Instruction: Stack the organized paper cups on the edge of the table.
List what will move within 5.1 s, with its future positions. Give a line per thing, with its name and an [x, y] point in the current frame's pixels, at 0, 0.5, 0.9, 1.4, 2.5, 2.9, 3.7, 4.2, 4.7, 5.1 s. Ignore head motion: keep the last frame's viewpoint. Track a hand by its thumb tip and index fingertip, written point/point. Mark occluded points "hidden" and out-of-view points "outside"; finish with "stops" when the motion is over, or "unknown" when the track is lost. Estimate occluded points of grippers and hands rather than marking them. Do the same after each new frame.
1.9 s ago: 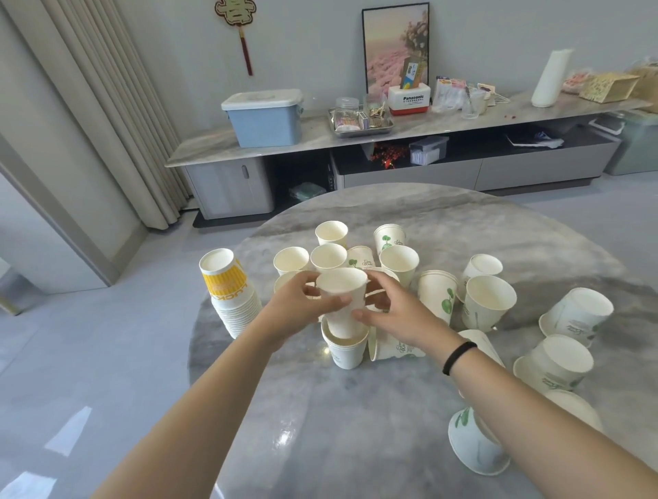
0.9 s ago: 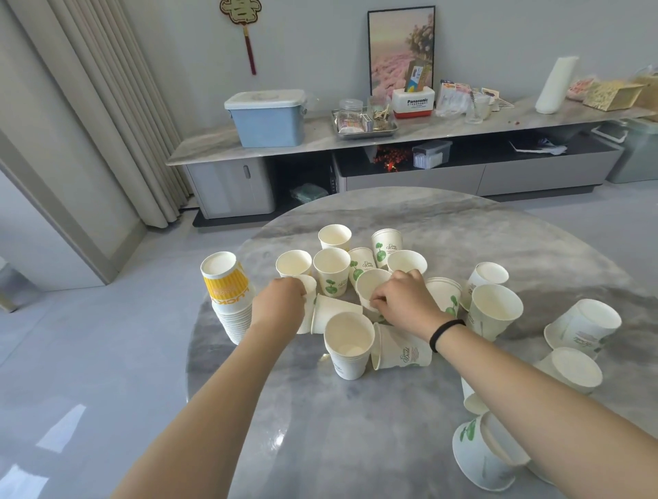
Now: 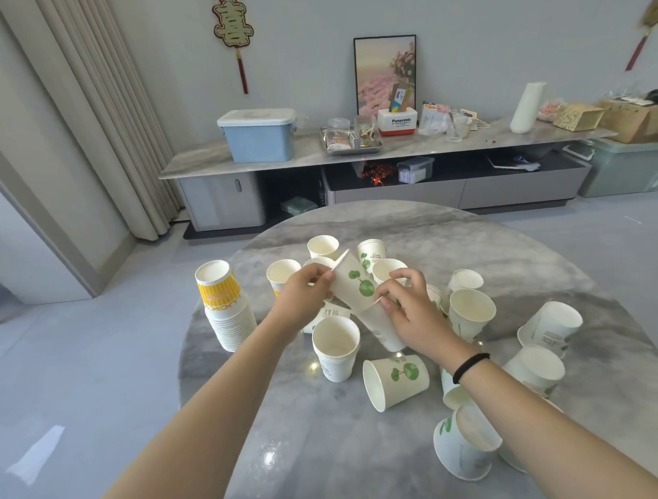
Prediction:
white leaf-print paper cup: [352, 282] [349, 281] [373, 301] hidden hidden hidden hidden hidden hidden hidden
white leaf-print paper cup: [382, 322] [383, 309] [400, 306] [464, 336] [398, 307] [398, 304] [379, 286] [376, 282] [408, 270] [408, 268]
white leaf-print paper cup: [396, 380] [396, 380] [396, 380] [400, 346] hidden hidden hidden hidden hidden hidden
white leaf-print paper cup: [327, 313] [327, 313] [327, 313] [327, 313] [332, 315] [334, 300] hidden hidden hidden hidden
white leaf-print paper cup: [318, 266] [318, 266] [318, 266] [318, 266] [318, 266] [318, 266] [326, 279] [349, 267] hidden hidden
white leaf-print paper cup: [349, 275] [349, 275] [349, 275] [349, 275] [349, 275] [349, 275] [349, 275] [350, 282] [351, 289] [362, 242]
left hand: [332, 271]/[338, 278] [369, 302]/[364, 286] [407, 321]/[406, 325] [389, 360]/[378, 325] [325, 299]/[319, 293] [318, 284]/[316, 271] [324, 277]/[322, 284] [351, 259]/[346, 269] [354, 265]/[352, 258] [357, 219]/[357, 218]
right hand: [383, 298]/[376, 298] [378, 293]/[385, 266] [385, 334]/[381, 283] [452, 354]/[454, 307] [388, 324]/[394, 282] [388, 320]/[395, 281] [369, 295]/[381, 263] [366, 288]/[378, 264] [398, 274]/[412, 255] [398, 269]/[410, 251]

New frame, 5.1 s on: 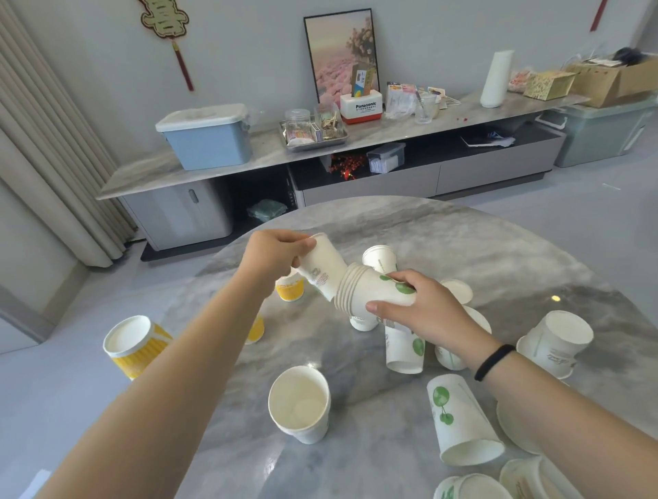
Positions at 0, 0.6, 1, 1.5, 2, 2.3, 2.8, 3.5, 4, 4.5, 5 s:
white leaf-print paper cup: [380, 294] [429, 254] [437, 260] [451, 273] [476, 310] [478, 300] [470, 325] [303, 381] [305, 413] hidden hidden
white leaf-print paper cup: [379, 259] [379, 259] [386, 254] [422, 251] hidden hidden hidden hidden hidden hidden hidden
white leaf-print paper cup: [363, 321] [363, 321] [363, 321] [363, 321] [399, 275] [443, 270] hidden hidden hidden hidden hidden
white leaf-print paper cup: [405, 348] [405, 348] [405, 348] [405, 348] [405, 348] [405, 348] [391, 289] [277, 322] [295, 382] hidden hidden
white leaf-print paper cup: [471, 489] [471, 489] [471, 489] [471, 489] [471, 489] [471, 489] [471, 489] [471, 489] [471, 489] [471, 489] [435, 460]
left hand: [313, 239]/[313, 236] [368, 232]/[368, 228] [379, 237]/[372, 247] [388, 233]/[400, 252] [379, 254]/[385, 272] [405, 255]/[421, 270] [368, 265]/[370, 276] [282, 334]/[299, 325] [302, 406]/[304, 405] [424, 460]/[420, 434] [430, 454]/[436, 444]
right hand: [368, 301]/[382, 271] [417, 261]/[434, 243] [426, 266]/[442, 248] [441, 283]/[456, 257] [463, 321]/[477, 287] [468, 304]/[485, 281] [459, 329]/[470, 298] [295, 391]/[309, 328] [321, 429]/[322, 355] outside/[426, 433] outside/[452, 445]

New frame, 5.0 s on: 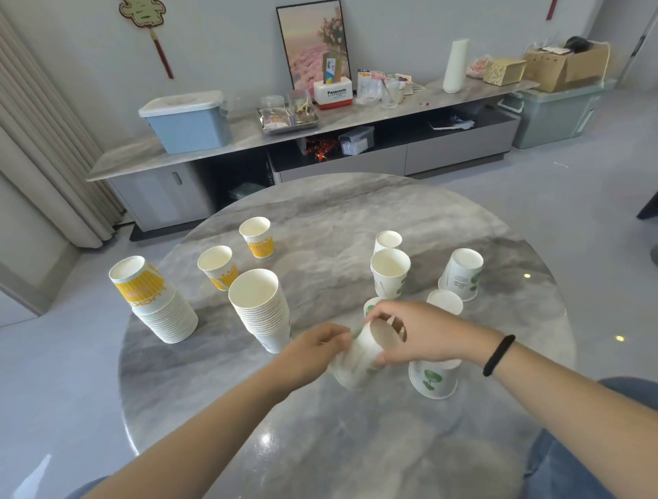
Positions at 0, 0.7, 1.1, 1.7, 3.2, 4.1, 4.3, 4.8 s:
white leaf-print paper cup: [364, 354] [339, 346] [333, 343] [339, 339] hidden hidden hidden hidden
white leaf-print paper cup: [374, 308] [402, 324] [377, 309] [349, 325] hidden hidden hidden hidden
white leaf-print paper cup: [390, 273] [390, 273] [390, 273] [370, 293] [350, 319] hidden hidden hidden
white leaf-print paper cup: [387, 243] [387, 243] [387, 243] [387, 243] [386, 258] [374, 291] [372, 292] [364, 291]
white leaf-print paper cup: [462, 274] [462, 274] [462, 274] [462, 274] [462, 274] [462, 274] [456, 280] [408, 259]
left hand: [348, 333]/[356, 331] [318, 328]/[316, 316] [311, 324]/[311, 315] [328, 315]/[322, 305] [329, 316]/[328, 306] [356, 289]/[352, 276] [354, 290]/[350, 276] [342, 283]/[339, 269]
right hand: [371, 363]/[362, 325] [389, 339]/[371, 296] [363, 311]/[371, 277] [360, 305]/[372, 319] [384, 243]/[388, 228] [424, 254]/[428, 236] [440, 275]/[440, 252] [409, 238]/[408, 233]

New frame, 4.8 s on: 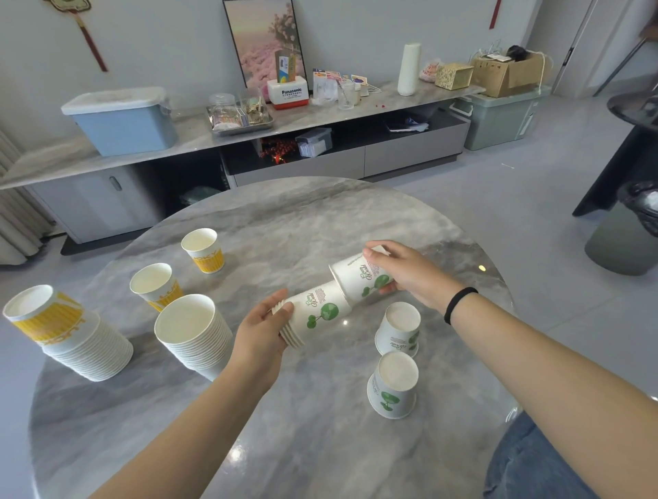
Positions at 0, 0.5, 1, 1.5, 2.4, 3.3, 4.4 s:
stack of white leaf-print cups: [196, 335] [196, 335] [196, 335] [196, 335] [196, 335] [195, 354] [98, 372]
white leaf-print paper cup: [361, 274] [324, 311] [307, 323] hidden hidden hidden hidden
white leaf-print paper cup: [398, 329] [398, 329] [358, 301] [319, 329] hidden hidden hidden
white leaf-print paper cup: [393, 384] [393, 384] [393, 384] [391, 385] [303, 318] hidden hidden
left hand: [291, 303]/[289, 287] [300, 304]/[295, 289] [292, 309]/[289, 295] [302, 317]/[291, 303] [284, 302]/[262, 265] [175, 310]/[187, 277] [68, 402]/[103, 392]
right hand: [361, 251]/[361, 245] [357, 288]/[359, 271] [359, 280]/[360, 286] [383, 406]/[370, 354] [306, 311]/[300, 300] [205, 359]/[209, 307] [50, 360]/[78, 304]

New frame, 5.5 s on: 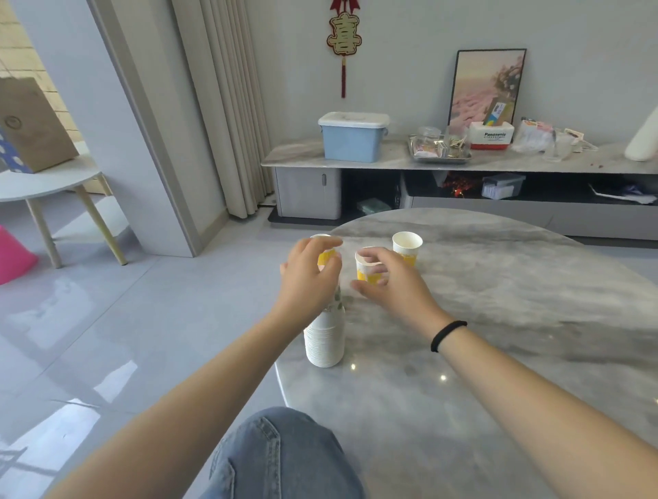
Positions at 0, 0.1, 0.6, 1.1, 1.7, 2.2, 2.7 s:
yellow and white paper cup: [368, 268] [368, 268] [371, 256] [393, 284] [409, 312] [413, 232] [320, 207]
yellow and white paper cup: [407, 247] [407, 247] [408, 248] [425, 243] [411, 292] [435, 232] [326, 227]
left hand: [333, 253]/[341, 239] [367, 254]/[374, 238] [385, 261]/[379, 253] [397, 282]/[394, 283] [415, 312]/[395, 282] [429, 234]/[398, 205] [335, 201]/[318, 189]
right hand: [349, 281]/[357, 252] [377, 274]/[383, 251] [413, 259]/[410, 243] [439, 247]/[436, 253] [419, 295]/[417, 300] [454, 228]/[438, 234] [343, 223]/[339, 224]

